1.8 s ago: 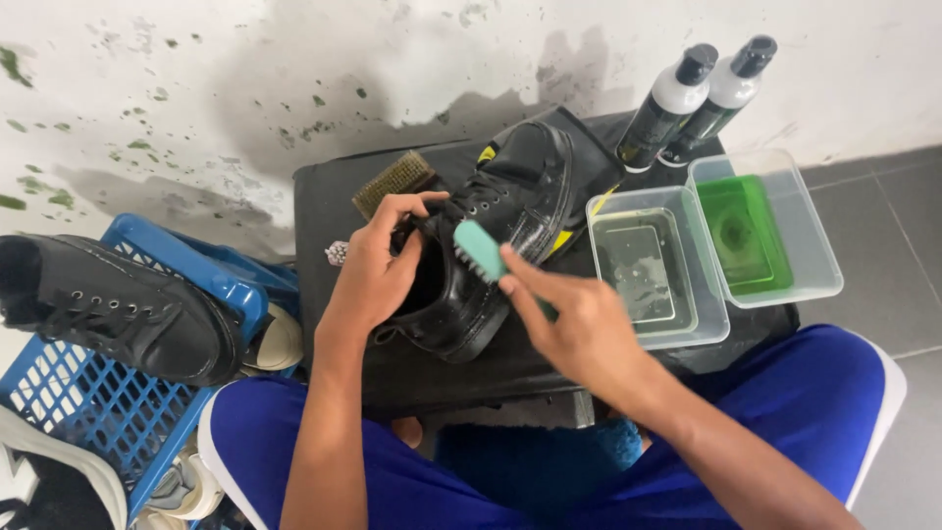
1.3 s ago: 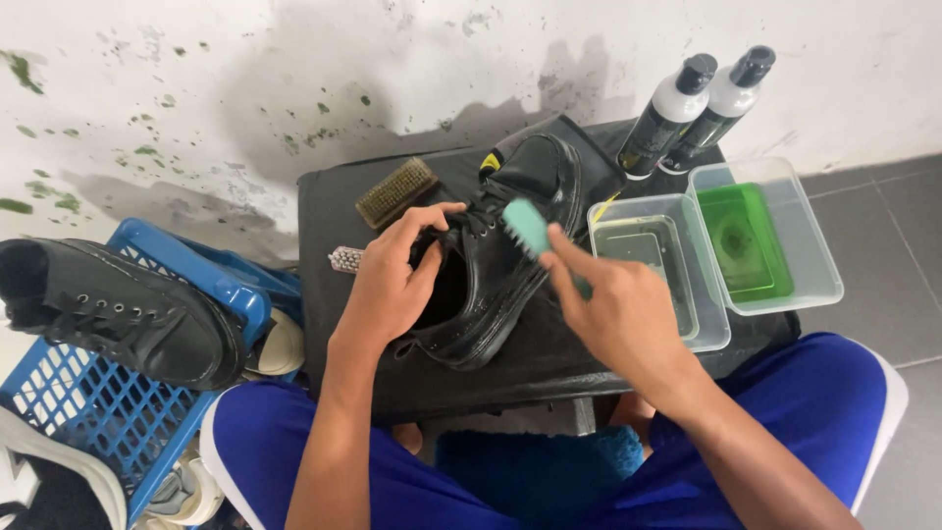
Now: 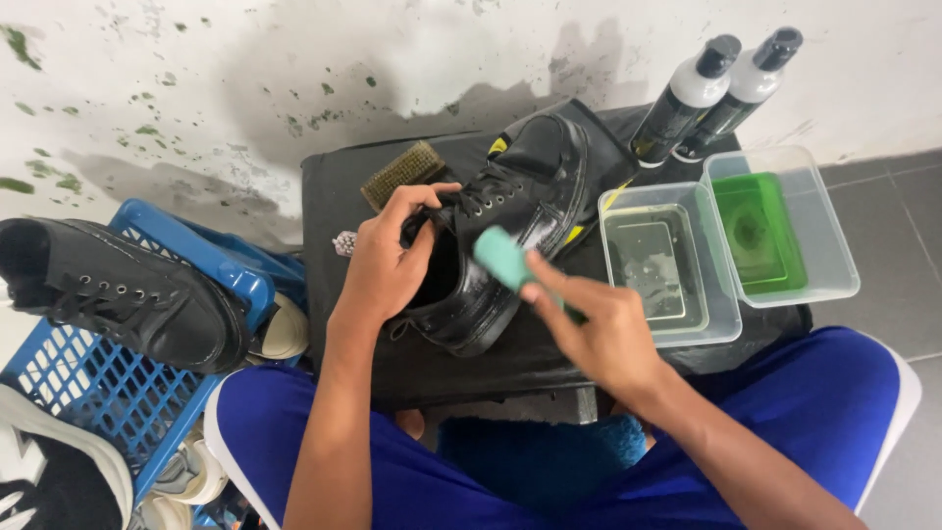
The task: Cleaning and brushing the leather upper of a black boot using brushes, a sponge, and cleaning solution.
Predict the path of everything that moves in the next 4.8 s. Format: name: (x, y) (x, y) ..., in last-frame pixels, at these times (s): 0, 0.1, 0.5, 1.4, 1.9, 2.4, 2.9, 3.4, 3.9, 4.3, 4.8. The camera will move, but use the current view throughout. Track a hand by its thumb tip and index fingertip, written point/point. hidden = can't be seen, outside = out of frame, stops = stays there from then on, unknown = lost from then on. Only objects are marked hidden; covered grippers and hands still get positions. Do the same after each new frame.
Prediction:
teal handled brush: (517, 271) (525, 265) (490, 321) (537, 264) (515, 297) (547, 265) (488, 320) (471, 346) (498, 312) (485, 319) (478, 325)
right hand: (535, 293)/(532, 261) (526, 300)/(522, 266) (505, 340)/(496, 301) (546, 295)/(533, 277) (545, 302)/(532, 289) (562, 289)/(550, 276) (526, 325)/(504, 314) (515, 342)/(484, 326) (523, 328)/(499, 305) (518, 333)/(499, 323) (519, 326)/(495, 316)

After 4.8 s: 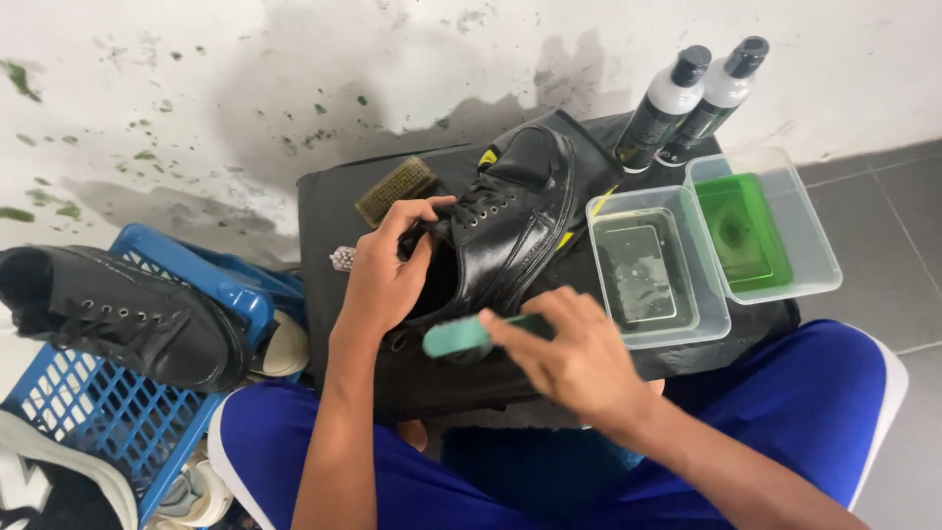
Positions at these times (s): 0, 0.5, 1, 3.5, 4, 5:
teal handled brush: (475, 333) (511, 308) (480, 344) (538, 274) (534, 281) (574, 228)
right hand: (515, 332)/(491, 323) (539, 321)/(520, 312) (507, 344)/(488, 337) (546, 278)/(550, 261) (552, 271)/(559, 242) (588, 234)/(605, 193)

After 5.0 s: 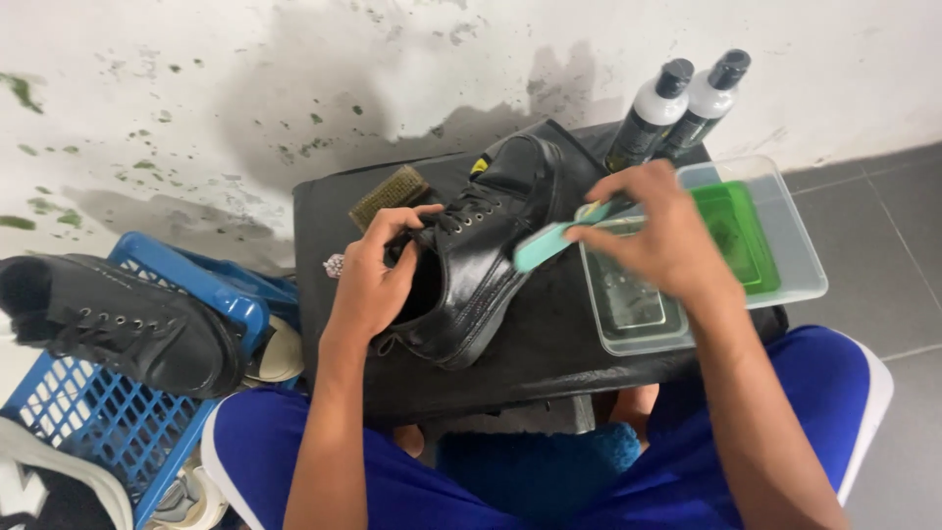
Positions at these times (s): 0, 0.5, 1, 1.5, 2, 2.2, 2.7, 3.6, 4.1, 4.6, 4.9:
black leather boot: (474, 252) (476, 251) (471, 250) (481, 251) (477, 253) (476, 252) (476, 252) (473, 251) (476, 254) (494, 261) (488, 259)
teal handled brush: (556, 237) (538, 260) (545, 240) (586, 190) (593, 189) (587, 209) (578, 216) (581, 225) (580, 228) (584, 189) (603, 160)
left hand: (418, 242)/(425, 229) (416, 244)/(426, 233) (411, 243)/(418, 233) (413, 245)/(421, 235) (413, 245)/(423, 233) (411, 245)/(421, 233) (415, 245)/(424, 231) (410, 240)/(421, 230) (413, 247)/(423, 236) (440, 259)/(449, 250) (439, 262)/(449, 256)
right hand: (570, 243)/(586, 203) (553, 256)/(569, 218) (565, 242)/(581, 204) (588, 201)/(617, 185) (602, 196)/(622, 202) (592, 210)/(613, 215) (590, 219)/(608, 224) (591, 228)/(601, 226) (591, 228)/(600, 230) (590, 190)/(612, 194) (609, 170)/(629, 178)

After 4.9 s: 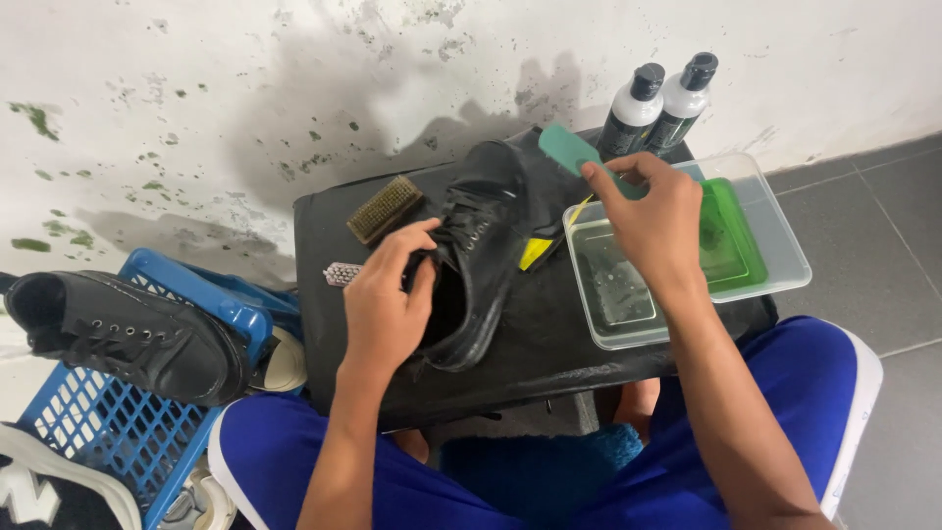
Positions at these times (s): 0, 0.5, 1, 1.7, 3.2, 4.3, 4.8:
black leather boot: (474, 253) (465, 253) (479, 267) (472, 248) (476, 276) (442, 251) (443, 245)
teal handled brush: (581, 159) (590, 165) (585, 168) (557, 183) (543, 202) (534, 178) (522, 181)
left hand: (428, 259)/(437, 251) (443, 263)/(454, 261) (477, 289)/(435, 277) (465, 290)/(473, 275) (520, 316)/(528, 320) (412, 268)/(417, 257) (418, 273)/(423, 261)
right hand: (587, 168)/(607, 175) (591, 182)/(613, 183) (591, 185)/(609, 185) (571, 196)/(577, 184) (558, 219)/(555, 200) (544, 207)/(541, 181) (527, 213)/(528, 190)

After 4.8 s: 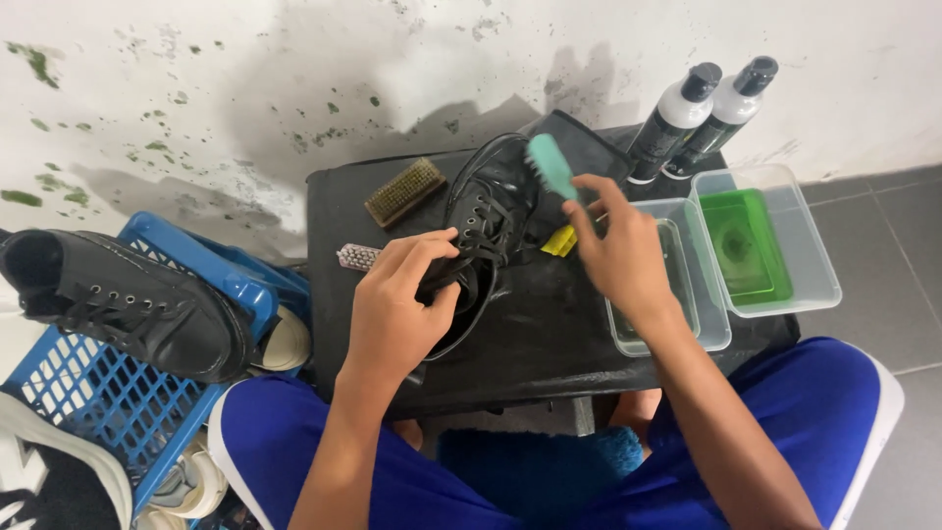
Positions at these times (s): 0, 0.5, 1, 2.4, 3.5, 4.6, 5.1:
black leather boot: (478, 241) (478, 241) (477, 244) (480, 239) (481, 240) (462, 246) (460, 248)
teal handled brush: (561, 178) (538, 197) (532, 199) (557, 197) (556, 218) (540, 236) (541, 232)
left hand: (448, 269)/(457, 257) (451, 266)/(450, 254) (465, 263)/(467, 248) (459, 268)/(474, 246) (453, 267)/(468, 243) (421, 250)/(432, 230) (422, 252)/(430, 234)
right hand: (562, 213)/(565, 189) (555, 225)/(555, 200) (550, 230)/(550, 201) (566, 232)/(568, 205) (573, 250)/(565, 221) (556, 260)/(553, 231) (555, 264)/(553, 235)

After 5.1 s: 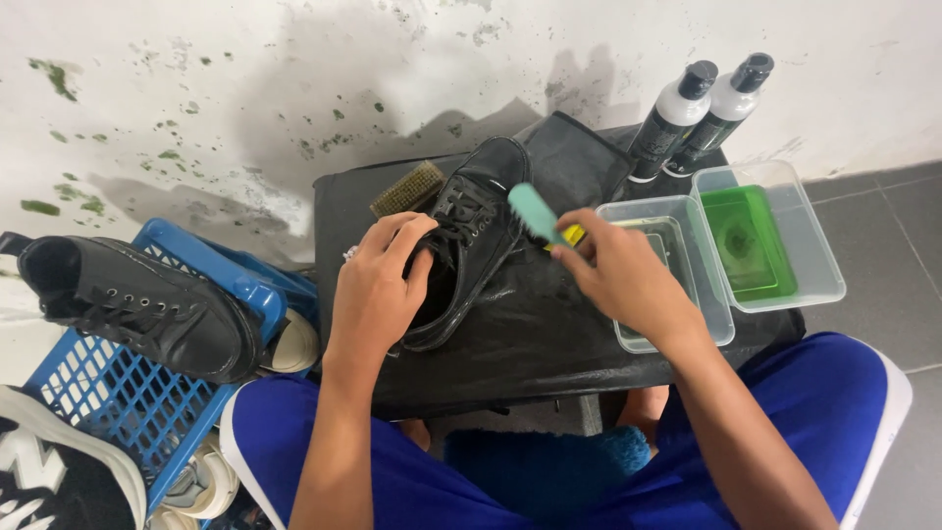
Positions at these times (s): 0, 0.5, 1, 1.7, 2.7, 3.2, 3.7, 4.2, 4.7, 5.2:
teal handled brush: (545, 225) (540, 256) (542, 232) (536, 237) (515, 252) (505, 252) (487, 277) (506, 252) (485, 285) (512, 251)
left hand: (428, 246)/(436, 228) (426, 246)/(433, 224) (431, 246)/(442, 237) (433, 246)/(438, 253) (431, 246)/(442, 237) stops
right hand: (558, 256)/(556, 229) (561, 276)/(556, 251) (556, 264)/(553, 236) (554, 265)/(549, 239) (522, 292)/(522, 265) (515, 291)/(518, 262) (496, 309)/(501, 280) (512, 293)/(515, 266) (507, 315)/(502, 287) (522, 291)/(522, 264)

